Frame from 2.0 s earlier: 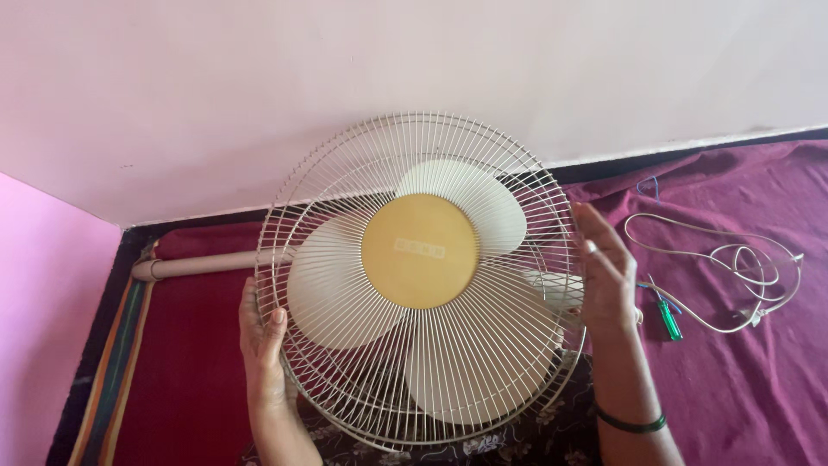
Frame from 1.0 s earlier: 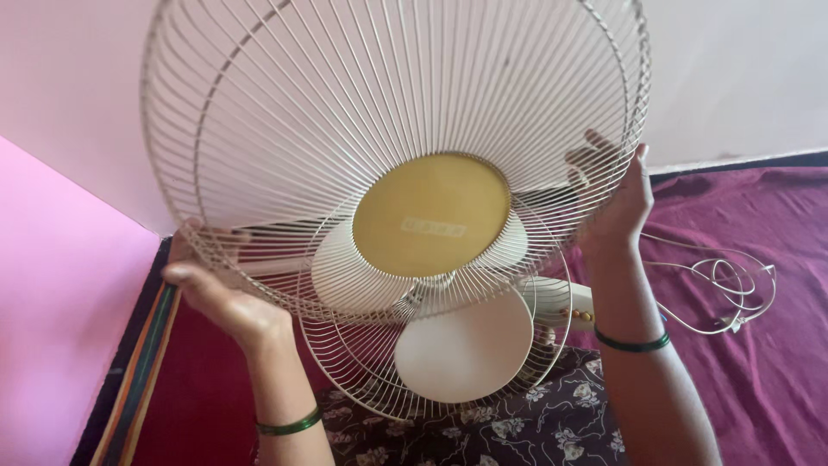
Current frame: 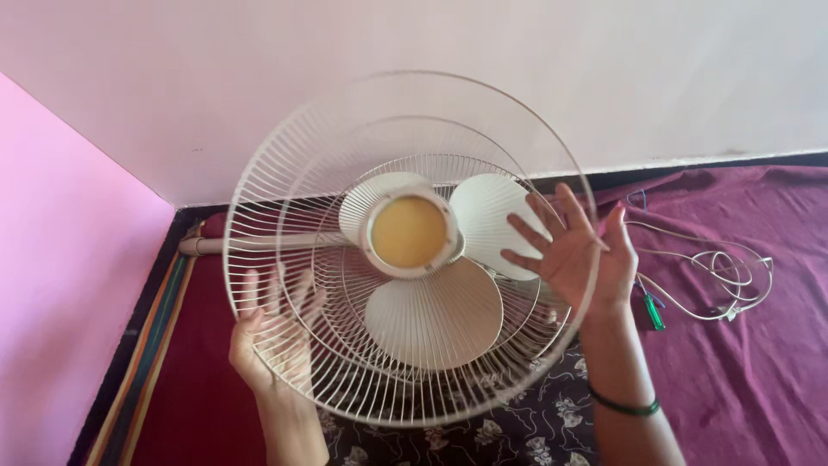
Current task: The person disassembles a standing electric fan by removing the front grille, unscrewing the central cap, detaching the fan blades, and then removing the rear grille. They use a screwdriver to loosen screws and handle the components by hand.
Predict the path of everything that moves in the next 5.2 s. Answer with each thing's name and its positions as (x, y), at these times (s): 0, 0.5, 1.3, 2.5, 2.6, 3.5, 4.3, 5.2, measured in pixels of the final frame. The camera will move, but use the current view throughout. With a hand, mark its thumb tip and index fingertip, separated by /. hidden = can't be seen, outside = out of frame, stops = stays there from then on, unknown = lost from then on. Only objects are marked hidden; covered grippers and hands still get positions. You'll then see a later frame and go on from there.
wire front fan grille with yellow center: (409, 232) (366, 219) (55, 252) (109, 300) (113, 299) (158, 296) (17, 306) (29, 304)
left hand: (257, 307)/(254, 268) (314, 369)/(280, 339) (55, 426)/outside (33, 425)/(3, 424) (38, 424)/(6, 424) (71, 414)/(53, 408) outside (88, 346)/(30, 346)
right hand: (615, 208)/(553, 190) (509, 262)/(523, 218) (211, 353)/(208, 341) (149, 397)/(180, 392) (149, 399)/(181, 392) (168, 403)/(207, 384) (159, 387)/(179, 376) (229, 312)/(219, 297)

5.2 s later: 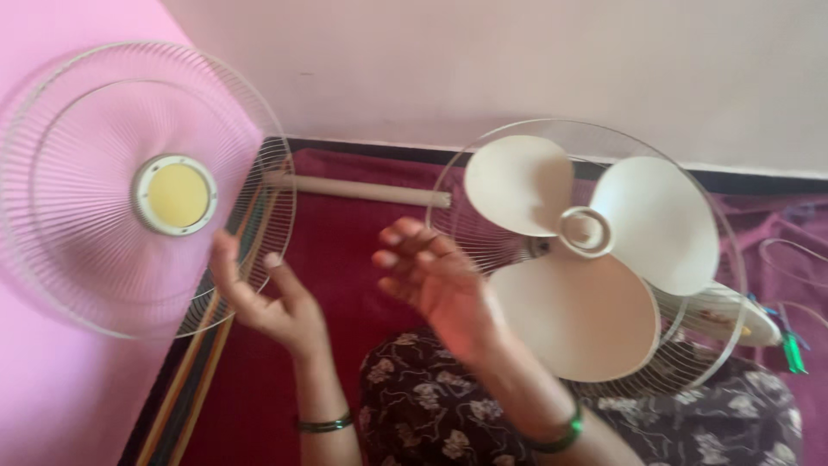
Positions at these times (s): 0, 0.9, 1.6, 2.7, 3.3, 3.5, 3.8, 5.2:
white three-blade fan propeller: (583, 239) (582, 244) (575, 248) (565, 248) (584, 248) (583, 247) (588, 247) (593, 249)
left hand: (268, 255)/(222, 242) (549, 235)/(469, 219) (544, 243)/(466, 220) (522, 239)/(523, 226) (575, 243)/(570, 201) (560, 243)/(584, 217) (557, 235)/(575, 220) (575, 252)/(567, 224)
right hand: (422, 256)/(405, 236) (576, 237)/(589, 225) (584, 248)/(573, 234) (569, 246)/(572, 238) (611, 243)/(610, 222) (609, 245)/(607, 222) (614, 252)/(615, 215) (617, 260)/(615, 230)

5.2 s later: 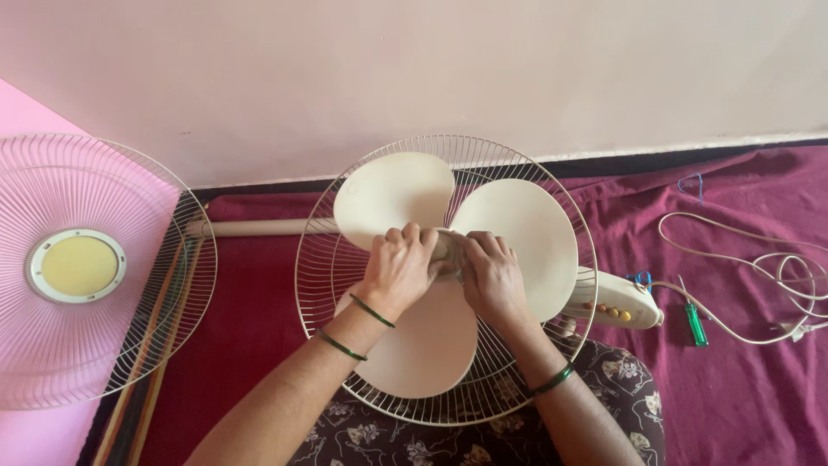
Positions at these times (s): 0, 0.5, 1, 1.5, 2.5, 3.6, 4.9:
white three-blade fan propeller: (440, 259) (442, 259) (437, 258) (428, 256) (412, 253) (430, 247) (430, 254)
round white central fan cap: (441, 252) (443, 252) (438, 249) (423, 249) (412, 245) (427, 238) (430, 248)
left hand: (437, 263)/(424, 237) (443, 254)/(429, 241) (438, 259)/(416, 225) (433, 290)/(395, 243) (426, 287)/(391, 250) (430, 251)/(421, 221) (434, 250)/(421, 234)
right hand: (468, 264)/(458, 236) (450, 276)/(455, 229) (448, 279)/(450, 230) (436, 255)/(420, 244) (411, 246)/(418, 227) (435, 292)/(456, 233) (439, 300)/(455, 236)

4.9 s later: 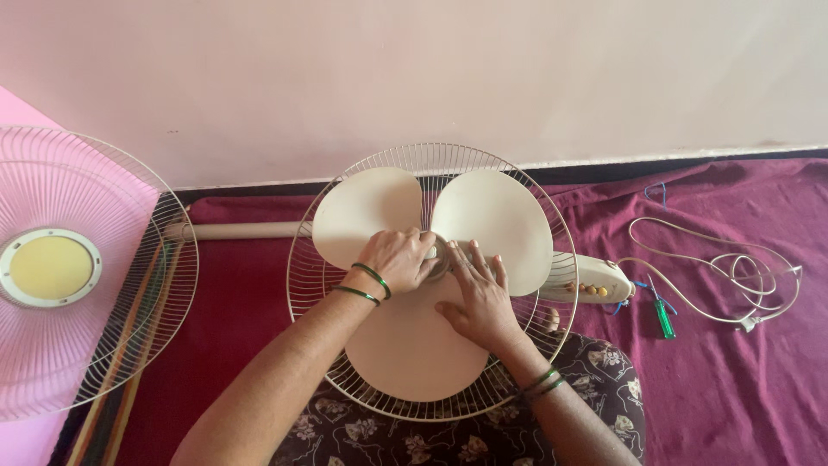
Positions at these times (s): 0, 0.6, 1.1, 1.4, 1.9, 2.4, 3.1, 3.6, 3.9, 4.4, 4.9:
round white central fan cap: (430, 256) (431, 253) (432, 254) (431, 256) (432, 254) (431, 245) (423, 255) (419, 260) stops
left hand: (434, 259)/(421, 243) (426, 261)/(421, 237) (431, 264)/(428, 237) (430, 263)/(424, 243) (437, 256)/(426, 242) (442, 260)/(420, 224) (439, 286)/(397, 243) (432, 284)/(393, 244) stops
right hand: (439, 308)/(454, 245) (439, 305)/(456, 243) (443, 307)/(461, 241) (443, 308)/(455, 242) (439, 305)/(455, 243) (439, 298)/(456, 243) (436, 263)/(418, 242) (425, 277)/(422, 247) (418, 266)/(423, 246) (403, 258)/(411, 244) (407, 258)/(420, 246)

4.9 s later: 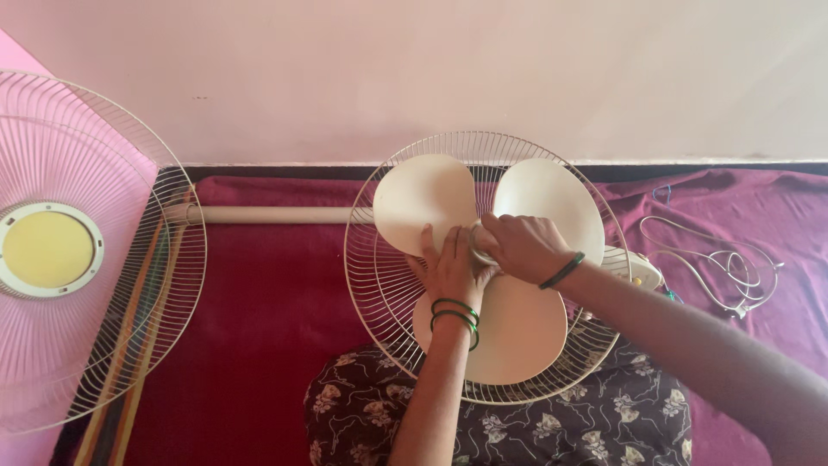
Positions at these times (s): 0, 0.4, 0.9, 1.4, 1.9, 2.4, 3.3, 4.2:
left hand: (495, 274)/(467, 229) (489, 273)/(466, 227) (499, 270)/(465, 228) (501, 244)/(491, 217) (493, 246)/(489, 225) (499, 241)/(478, 231) (483, 251)/(489, 221) (504, 277)/(462, 226)
right hand: (483, 240)/(492, 228) (489, 245)/(494, 223) (487, 247)/(492, 231) (527, 276)/(526, 252) (503, 281)/(525, 231) (505, 288)/(527, 234) (504, 288)/(527, 236) (505, 243)/(486, 223)

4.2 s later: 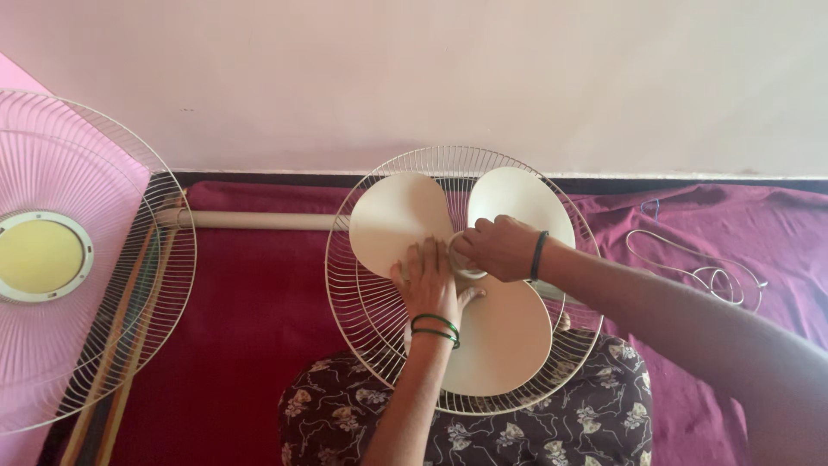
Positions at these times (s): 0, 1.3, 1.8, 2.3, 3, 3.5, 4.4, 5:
left hand: (480, 293)/(439, 241) (480, 301)/(438, 250) (480, 301)/(438, 250) (483, 287)/(445, 248) (481, 305)/(439, 255) (481, 301)/(439, 254) (473, 306)/(431, 258) (471, 308)/(431, 258)
right hand: (482, 260)/(464, 239) (468, 271)/(469, 245) (459, 259)/(475, 247) (468, 235)/(490, 255) (466, 271)/(483, 248) (463, 264)/(486, 246) (468, 270)/(479, 259) (469, 275)/(462, 252)

